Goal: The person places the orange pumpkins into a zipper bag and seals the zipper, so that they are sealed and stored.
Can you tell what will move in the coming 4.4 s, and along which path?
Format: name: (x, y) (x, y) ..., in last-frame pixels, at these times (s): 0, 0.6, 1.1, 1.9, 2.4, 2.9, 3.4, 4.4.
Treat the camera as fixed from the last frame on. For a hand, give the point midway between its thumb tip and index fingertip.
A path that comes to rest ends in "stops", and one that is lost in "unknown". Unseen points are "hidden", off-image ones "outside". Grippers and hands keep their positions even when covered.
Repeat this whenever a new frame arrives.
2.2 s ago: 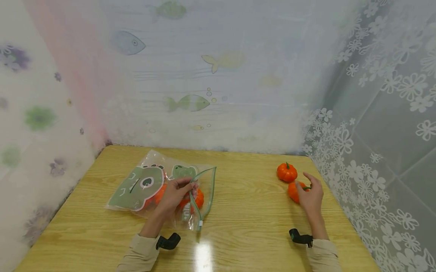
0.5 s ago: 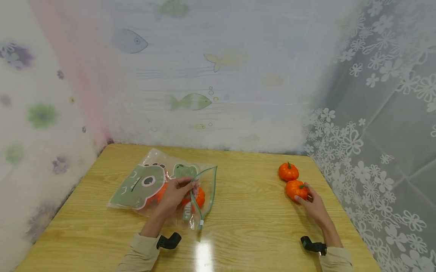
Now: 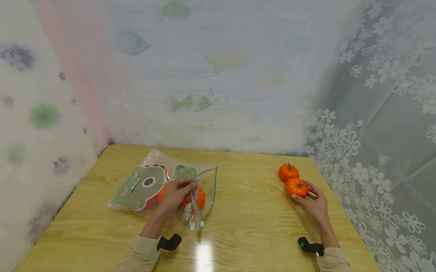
small orange pumpkin: (297, 189) (290, 187) (272, 191) (253, 205) (243, 210) (232, 211) (223, 207) (208, 202)
right hand: (298, 187) (291, 187) (273, 192) (254, 204) (244, 209) (233, 210) (224, 205) (207, 201)

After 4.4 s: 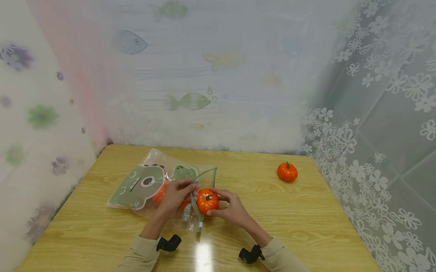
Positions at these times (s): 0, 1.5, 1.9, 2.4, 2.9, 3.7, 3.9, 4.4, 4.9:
small orange pumpkin: (207, 201) (203, 198) (200, 199) (199, 197) (196, 193) stops
right hand: (206, 200) (202, 195) (199, 198) (196, 195) (192, 192) (199, 188) (208, 183) (243, 171) (274, 177)

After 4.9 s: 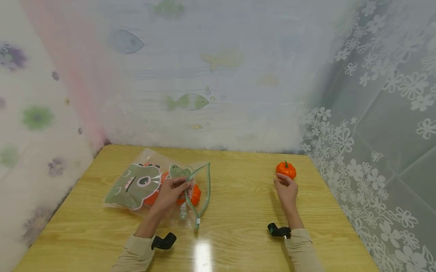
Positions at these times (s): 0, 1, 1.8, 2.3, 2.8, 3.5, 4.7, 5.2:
small orange pumpkin: (285, 171) (286, 171) (284, 169) (270, 170) (241, 179) (215, 196) (199, 195) (195, 191)
right hand: (273, 176) (287, 170) (284, 168) (269, 170) (243, 180) (217, 196) (196, 195) (192, 191)

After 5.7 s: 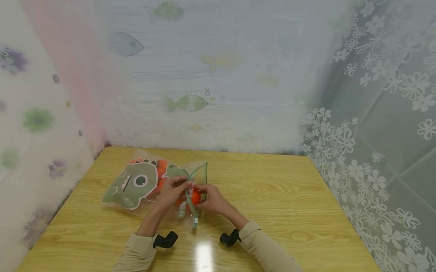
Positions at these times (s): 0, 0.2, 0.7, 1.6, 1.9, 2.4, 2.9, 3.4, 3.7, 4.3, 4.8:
small orange pumpkin: (190, 197) (190, 197) (190, 197) (190, 197) (190, 197) (190, 197) (190, 197) (190, 197) (190, 197) (190, 197) (167, 185)
small orange pumpkin: (192, 196) (192, 197) (191, 195) (188, 198) (187, 199) (184, 203) stops
left hand: (190, 181) (191, 182) (190, 182) (189, 181) (188, 180) (189, 184) (190, 190) (186, 205) (189, 227) (184, 235) (183, 221)
right hand: (189, 197) (188, 196) (188, 195) (186, 199) (188, 197) (205, 187) (209, 169) (204, 169) (204, 168) (206, 165) (207, 164)

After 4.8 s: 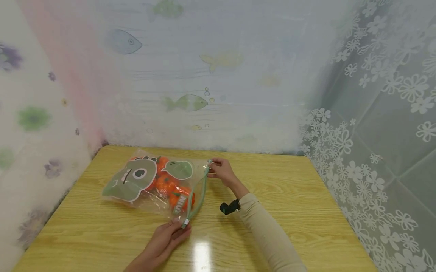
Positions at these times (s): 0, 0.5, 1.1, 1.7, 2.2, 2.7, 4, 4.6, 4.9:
clear zipper bag with green dinosaur print: (160, 184) (164, 182) (170, 182) (170, 181) stops
small orange pumpkin: (166, 184) (170, 183) (176, 181) stops
small orange pumpkin: (183, 200) (188, 197) (195, 194) (195, 189) stops
left hand: (182, 220) (185, 215) (194, 215) (195, 212) (194, 212) (196, 209) (198, 202) stops
right hand: (206, 163) (210, 161) (216, 160) (222, 166) (221, 184) (205, 210) (203, 204) stops

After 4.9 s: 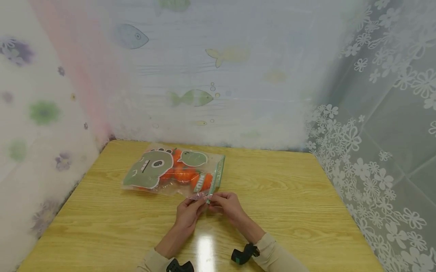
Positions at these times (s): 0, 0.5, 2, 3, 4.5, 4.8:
right hand: (207, 197) (208, 192) (212, 179) (213, 175) (216, 169) (216, 167)

